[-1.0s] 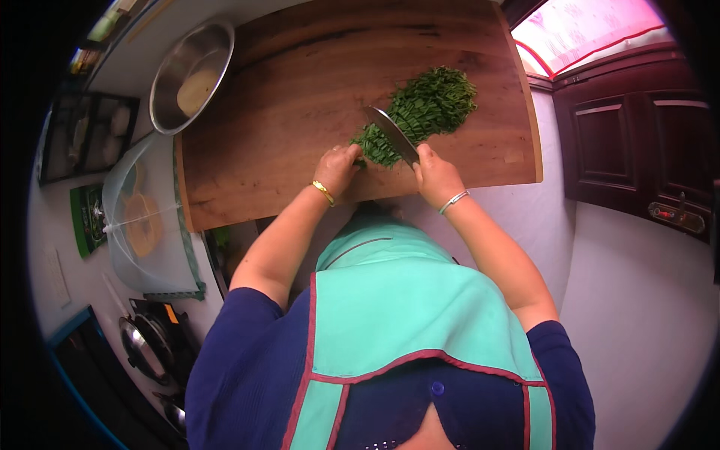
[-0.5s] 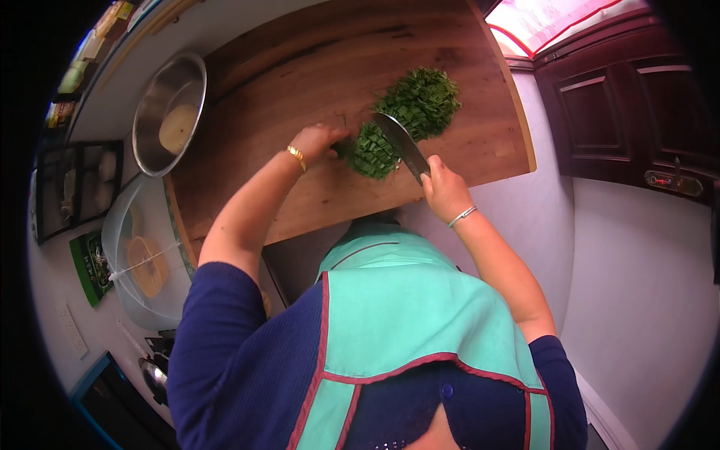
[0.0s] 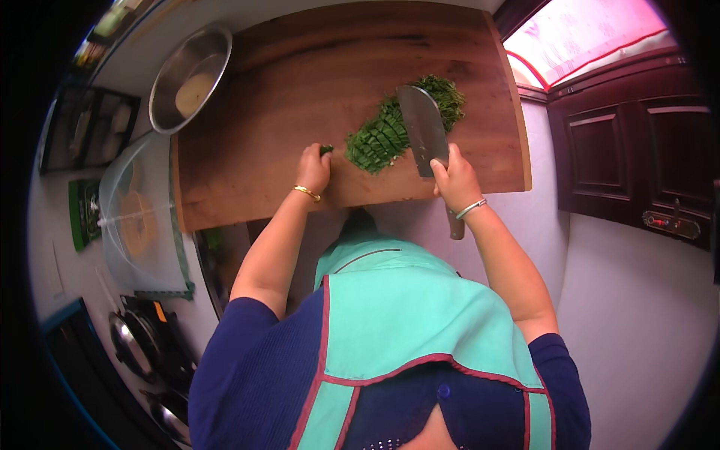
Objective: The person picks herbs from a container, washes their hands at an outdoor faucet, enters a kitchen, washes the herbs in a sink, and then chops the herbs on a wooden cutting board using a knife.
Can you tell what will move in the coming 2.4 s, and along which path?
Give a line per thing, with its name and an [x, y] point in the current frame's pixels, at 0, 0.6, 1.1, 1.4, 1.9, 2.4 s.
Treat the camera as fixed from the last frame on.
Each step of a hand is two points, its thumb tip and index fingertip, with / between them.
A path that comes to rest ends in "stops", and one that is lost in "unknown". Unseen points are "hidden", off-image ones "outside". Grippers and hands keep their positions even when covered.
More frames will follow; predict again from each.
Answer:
cleaver with wooden handle: [428, 142] [443, 255] [435, 197] [442, 206] [453, 220] [488, 175]
small bunch of green herb ends: [325, 151] [406, 245] hidden hidden hidden hidden
left hand: [330, 154]/[325, 153] [408, 230]/[411, 231] [400, 169]/[396, 167] [410, 172]/[409, 172] [413, 194]/[410, 192] [425, 158]/[482, 161]
right hand: [433, 164]/[440, 157] [450, 263]/[451, 259] [434, 198]/[434, 196] [443, 208]/[442, 205] [453, 227]/[452, 225] [493, 190]/[482, 192]

